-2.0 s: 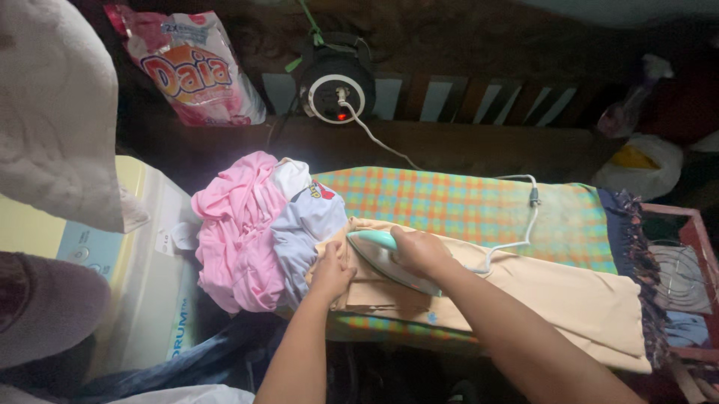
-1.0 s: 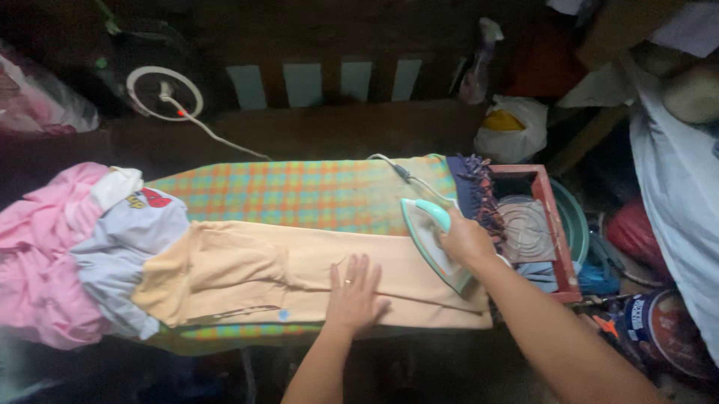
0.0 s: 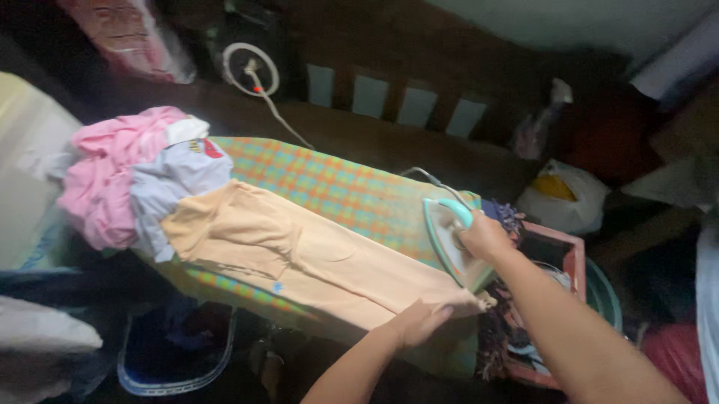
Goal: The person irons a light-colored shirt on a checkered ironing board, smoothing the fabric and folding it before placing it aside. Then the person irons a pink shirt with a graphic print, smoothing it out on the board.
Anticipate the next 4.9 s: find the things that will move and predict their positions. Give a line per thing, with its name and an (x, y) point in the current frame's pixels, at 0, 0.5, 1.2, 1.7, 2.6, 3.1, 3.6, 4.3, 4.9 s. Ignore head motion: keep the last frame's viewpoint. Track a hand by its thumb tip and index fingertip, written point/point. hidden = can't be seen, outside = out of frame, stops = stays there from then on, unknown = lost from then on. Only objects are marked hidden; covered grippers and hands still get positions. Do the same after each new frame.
white and mint green electric iron: (455, 240) (435, 233) (337, 220) (305, 231) (264, 224) (356, 244) (407, 265) (436, 269) (435, 265)
peach collared shirt: (326, 260) (278, 233) (249, 236) (260, 234) (255, 237) (255, 237) (255, 237) (349, 151) (335, 229)
left hand: (447, 313)/(448, 309) (296, 209)/(331, 201) (170, 207)/(214, 210) (245, 224)/(245, 210) (225, 185)/(213, 164) (306, 244)/(292, 212) (335, 257)/(325, 228) (311, 129)/(349, 121) (260, 239)/(279, 236)
right hand: (459, 229)/(469, 221) (433, 223)/(438, 230) (335, 219)/(345, 207) (311, 231)/(321, 219) (265, 218)/(277, 210) (363, 237)/(375, 227) (414, 260)/(428, 252) (440, 260)/(458, 256) (432, 247)/(434, 246)

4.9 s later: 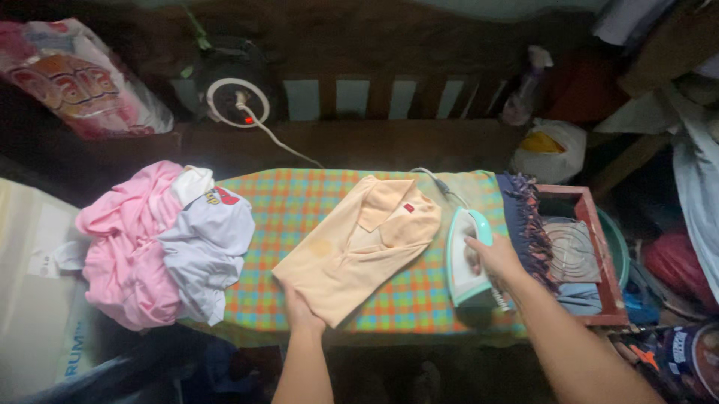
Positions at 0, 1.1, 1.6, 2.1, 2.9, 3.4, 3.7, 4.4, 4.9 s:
white and mint green electric iron: (471, 257) (365, 257) (449, 294) (556, 269) (549, 251) (544, 241) stops
peach collared shirt: (357, 247) (343, 255) (374, 237) (489, 223) (643, 251) (713, 397) outside outside hidden
left hand: (288, 280)/(304, 270) (293, 278)/(294, 277) (344, 244)/(356, 232) (452, 209)/(459, 196) (567, 230)/(578, 217) (661, 359)/(661, 338) outside outside unknown
right hand: (463, 241)/(461, 238) (361, 253)/(371, 239) (447, 293)/(450, 277) (551, 258)/(554, 253) (553, 248)/(560, 239) outside/(657, 382) outside outside unknown

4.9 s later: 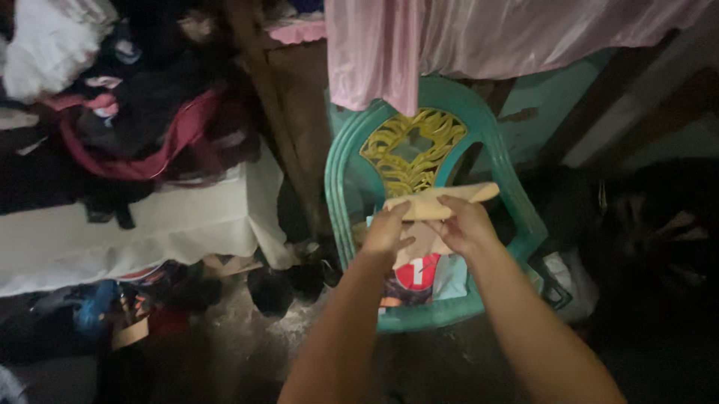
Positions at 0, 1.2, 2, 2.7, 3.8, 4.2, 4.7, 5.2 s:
peach collared shirt: (433, 215) (430, 250) hidden hidden hidden hidden hidden hidden
left hand: (406, 204)/(408, 201) (418, 309)/(414, 297) outside unknown
right hand: (442, 198)/(437, 192) (429, 282)/(423, 286) (158, 402)/outside unknown

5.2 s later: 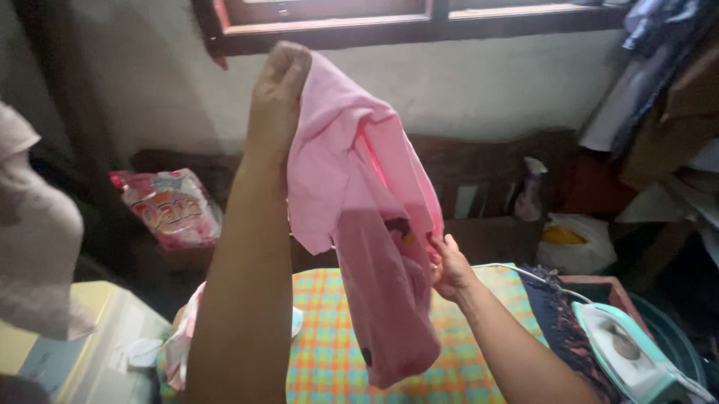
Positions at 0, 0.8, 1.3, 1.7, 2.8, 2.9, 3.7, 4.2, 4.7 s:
pink T-shirt with graphic print: (368, 219) (416, 286) (419, 337) (408, 340) (475, 184) (471, 187) (453, 232) (476, 233) (413, 253)
left hand: (304, 57)/(307, 64) (338, 199)/(341, 205) (366, 369)/(364, 359) (361, 387)/(363, 380) (344, 117)/(342, 112) (342, 127)/(334, 122) (321, 161)/(326, 154) (341, 191)/(330, 181) (348, 131)/(351, 132)
right hand: (430, 235)/(432, 231) (538, 266)/(525, 260) (513, 351)/(519, 351) (479, 350)/(502, 322) (660, 175)/(692, 165) (648, 177)/(681, 176) (635, 187)/(655, 189) (649, 173)/(673, 173) (479, 276)/(471, 256)

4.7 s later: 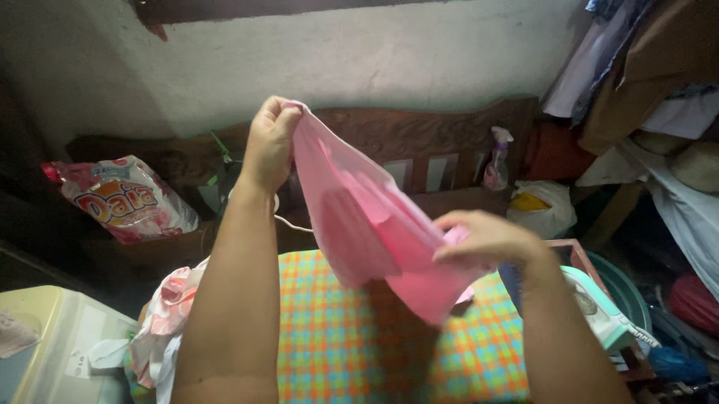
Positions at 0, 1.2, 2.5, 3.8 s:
pink T-shirt with graphic print: (382, 230) (425, 243) (386, 298) (399, 229)
left hand: (299, 109)/(302, 109) (344, 230)/(335, 217) (292, 288)/(281, 290) (230, 189)/(212, 171)
right hand: (441, 256)/(434, 236) (478, 122)/(478, 111) (472, 360)/(479, 369) (568, 211)/(565, 199)

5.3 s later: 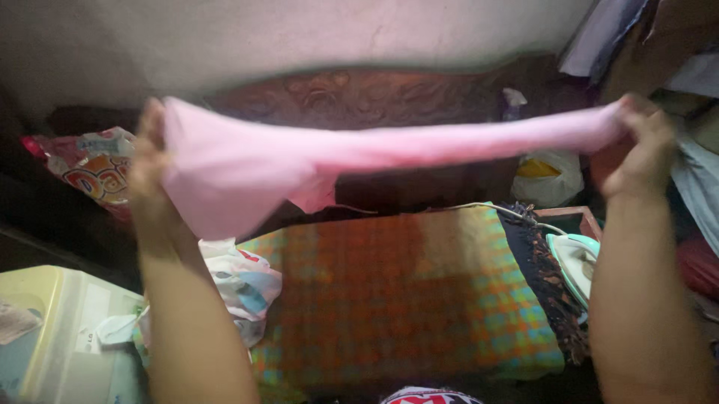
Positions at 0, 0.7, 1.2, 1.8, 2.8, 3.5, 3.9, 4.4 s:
white and mint green electric iron: (575, 265) (575, 265) (575, 265) (594, 256) (397, 280) (322, 249) (304, 258) (272, 233)
pink T-shirt with graphic print: (359, 151) (384, 273) (394, 280) (396, 279) (396, 279) (396, 279) (395, 280) (389, 279)
left hand: (167, 142)/(158, 103) (289, 340)/(260, 329) (284, 374)/(266, 359) (379, 290)/(365, 258) (367, 298)/(350, 275) (312, 306)/(296, 281) (292, 286)/(274, 272) (278, 271)/(269, 273)
right hand: (621, 115)/(627, 100) (504, 302)/(522, 299) (520, 331)/(532, 335) (586, 254)/(612, 237) (402, 296)/(407, 279) (369, 263)/(377, 255) (359, 278)/(372, 266) (340, 238)/(351, 237)

